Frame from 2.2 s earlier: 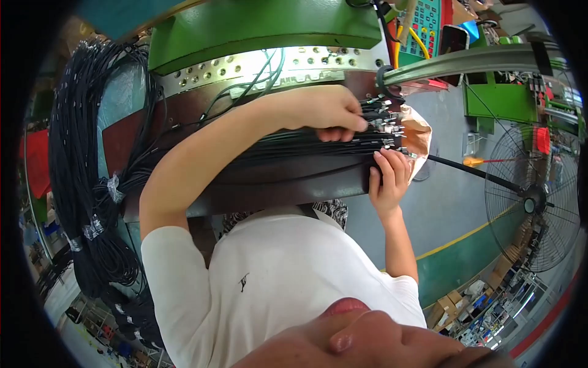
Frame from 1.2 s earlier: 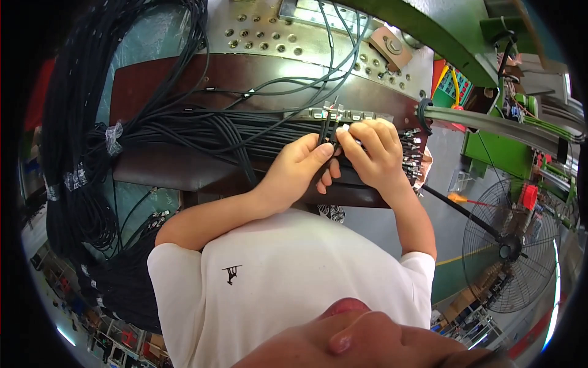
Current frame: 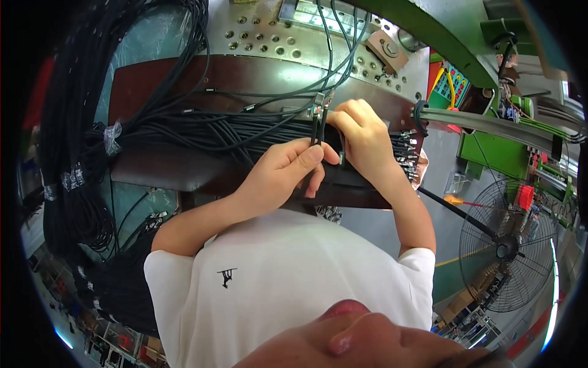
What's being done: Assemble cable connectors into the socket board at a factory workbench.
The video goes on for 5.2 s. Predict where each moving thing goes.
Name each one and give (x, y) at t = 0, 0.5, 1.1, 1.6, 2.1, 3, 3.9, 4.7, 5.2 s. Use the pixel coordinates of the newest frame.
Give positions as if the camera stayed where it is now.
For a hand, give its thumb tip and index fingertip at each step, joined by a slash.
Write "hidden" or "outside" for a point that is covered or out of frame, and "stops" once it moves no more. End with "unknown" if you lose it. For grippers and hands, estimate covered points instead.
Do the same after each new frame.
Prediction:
slotted metal socket bar: (347, 114) (347, 114) (347, 114) (347, 114) (347, 114) (325, 115) (327, 27) hidden hidden
slotted metal socket bar: (331, 17) (331, 17) (331, 17) (331, 17) (327, 15) (324, 67) stops
bunch of black connector cables: (320, 134) (332, 140) (350, 148) (345, 146) (345, 146) (325, 147) (323, 58) (325, 57) (328, 58)
left hand: (321, 148)/(333, 164) (323, 131)/(339, 128) (336, 178)/(331, 179) (304, 42)/(302, 41) (355, 22)/(374, 43) (312, 138)/(300, 156) (299, 26)/(294, 18) (288, 16)/(285, 8) (310, 19)/(306, 12)
right hand: (341, 129)/(333, 120) (361, 120)/(368, 114) (379, 130)/(382, 123) (375, 119)/(373, 106) (380, 23)/(379, 15) (336, 125)/(335, 109) (357, 33)/(356, 27) (365, 34)/(370, 29) (373, 31)/(374, 29)

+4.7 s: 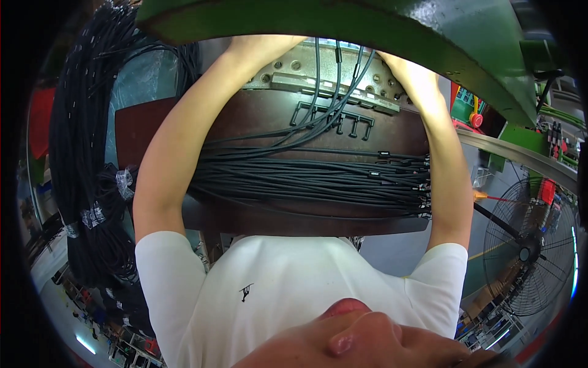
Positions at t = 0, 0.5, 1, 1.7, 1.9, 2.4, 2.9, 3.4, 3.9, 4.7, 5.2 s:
bunch of black connector cables: (338, 72) (342, 73) (336, 72) (338, 72) (337, 73) (337, 89) stops
left hand: (291, 28)/(286, 19) (315, 30)/(310, 22) (303, 28)/(295, 16) (307, 31)/(300, 13) (310, 31)/(302, 16) (293, 40)/(280, 22) (235, 209)/(231, 197) (237, 198)/(234, 187) (244, 216)/(253, 179) (278, 187)/(280, 170) (410, 213)/(400, 216)
right hand: (379, 42)/(384, 34) (387, 37)/(388, 33) (375, 41)/(380, 35) (367, 41)/(376, 30) (374, 43)/(379, 35) (384, 55)/(390, 45) (381, 212)/(391, 198) (388, 204)/(394, 193) (384, 161)/(387, 155) (374, 221)/(376, 215) (373, 235)/(375, 230)

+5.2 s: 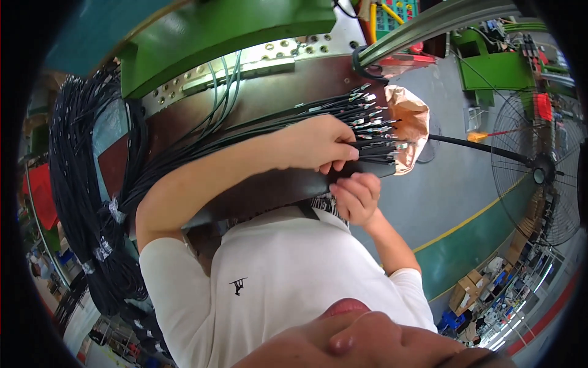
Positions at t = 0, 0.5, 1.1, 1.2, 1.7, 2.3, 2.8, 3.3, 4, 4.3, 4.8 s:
slotted metal socket bar: (239, 75) (239, 75) (263, 109) stops
bunch of black connector cables: (354, 147) (273, 148) (258, 143) (258, 143) (237, 153) (243, 179) (238, 151) (232, 150) stops
left hand: (354, 155)/(347, 163) (272, 164)/(290, 168) (260, 157)/(277, 153) (261, 159)/(276, 156) (240, 164)/(251, 177) (241, 198)/(252, 211) (231, 163)/(252, 177) (222, 161)/(227, 189) (224, 160)/(227, 189) (231, 157)/(253, 170) (235, 153)/(255, 150)
right hand: (334, 194)/(332, 187) (280, 99)/(272, 91) (294, 94)/(285, 87) (294, 91)/(285, 85) (271, 163)/(261, 148) (303, 90)/(287, 81) (260, 117)/(250, 115) (258, 116)/(249, 114) (261, 116)/(252, 114) (411, 69)/(415, 68) (387, 27)/(397, 6)

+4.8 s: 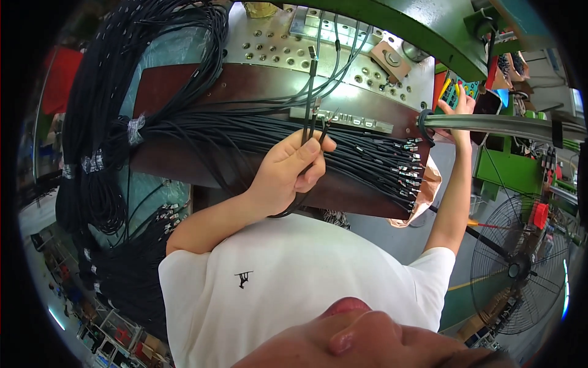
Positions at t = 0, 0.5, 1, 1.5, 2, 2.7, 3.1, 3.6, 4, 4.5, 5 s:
bunch of black connector cables: (312, 136) (302, 130) (295, 140) (293, 143) (298, 133) (322, 137) (303, 140) (320, 137) (328, 146) (330, 146) (338, 147)
yellow-handled cutting pliers: (453, 92) (436, 226) (351, 166) (353, 164) (489, 168) (451, 95) stops
left hand: (312, 142)/(328, 149) (307, 138)/(326, 128) (302, 148)/(319, 130) (303, 151)/(318, 134) (304, 136)/(324, 131) (327, 146)/(344, 156) (291, 142)/(314, 150) (318, 145)/(335, 170) (318, 167)/(311, 190) (308, 169)/(328, 171) (331, 171)/(327, 192)
right hand: (445, 100)/(461, 86) (460, 222)/(448, 210) (348, 167)/(351, 135) (347, 164)/(349, 130) (487, 152)/(493, 138) (435, 158)/(441, 152) (349, 128)/(350, 121) (345, 136)/(336, 124) (343, 160)/(349, 155) (369, 128)/(368, 118) (364, 129)/(363, 116)

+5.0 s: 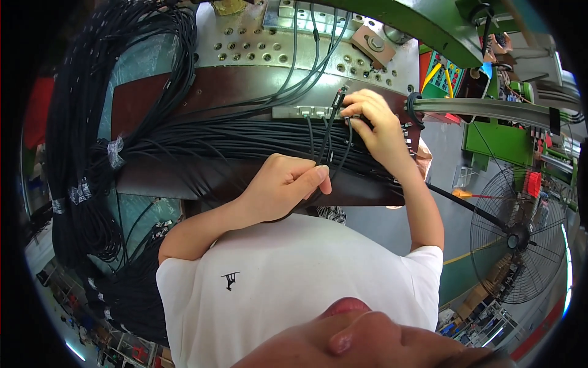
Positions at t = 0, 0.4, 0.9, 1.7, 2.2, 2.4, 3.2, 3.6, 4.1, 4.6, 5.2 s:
slotted metal socket bar: (314, 18) (314, 18) (314, 18) (314, 18) (313, 16) (317, 16) (322, 32) (295, 63) (298, 65) stops
slotted metal socket bar: (324, 112) (324, 112) (324, 112) (324, 112) (324, 112) (324, 112) (324, 112) (324, 112) (313, 19) (313, 22) (321, 27)
bunch of black connector cables: (315, 49) (315, 49) (315, 49) (316, 50) (316, 52) (318, 55) (273, 50) hidden hidden hidden hidden
bunch of black connector cables: (328, 143) (338, 147) (341, 142) (337, 144) (337, 144) (337, 144) (337, 144) (337, 144) (306, 49) (313, 51) (324, 57)
left hand: (324, 170)/(321, 191) (336, 178)/(329, 192) (347, 168)/(341, 181) (315, 22)/(328, 34) (328, 28)/(347, 44) (329, 34)/(347, 47) (214, 68)/(216, 88) (114, 68)/(128, 72) (314, 25)/(328, 44) (287, 18)/(279, 12) (278, 21)/(273, 20)
right hand: (353, 119)/(350, 106) (355, 136)/(342, 133) (375, 123)/(372, 114) (376, 56)/(373, 46) (363, 11)/(365, 8) (362, 3)/(363, 4) (359, 52)/(369, 50) (338, 103)/(340, 81) (338, 23)/(333, 13) (348, 29)/(341, 16) (354, 33)/(357, 29)

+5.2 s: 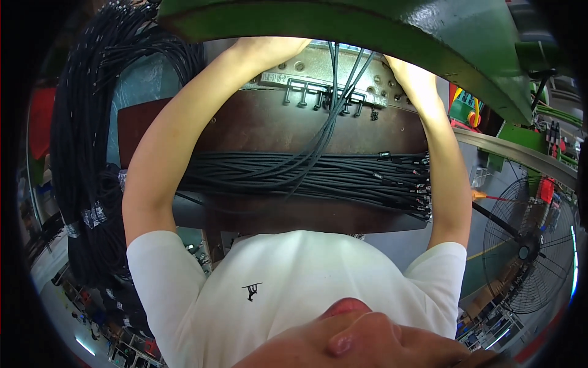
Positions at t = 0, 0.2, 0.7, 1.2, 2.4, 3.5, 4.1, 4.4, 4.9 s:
slotted metal socket bar: (323, 89) (323, 89) (323, 89) (323, 89) (323, 102) (344, 104) stops
bunch of black connector cables: (347, 70) (344, 69) (342, 73) (342, 73) (261, 72) (266, 81) stops
bunch of black connector cables: hidden hidden hidden hidden hidden hidden hidden (405, 186) (370, 186)
left hand: (297, 31)/(291, 29) (303, 35)/(312, 31) (238, 221)/(233, 206) (237, 204)/(232, 192) (290, 115)/(281, 85) (240, 161)/(242, 152) (272, 180)/(266, 162) (412, 195)/(391, 195) (371, 202)/(379, 207)
right hand: (383, 46)/(385, 41) (378, 45)/(385, 37) (399, 214)/(409, 203) (386, 206)/(392, 196) (358, 98)/(355, 78) (398, 137)/(405, 128) (294, 252)/(286, 246) (319, 244)/(315, 233) (360, 119)/(365, 101)

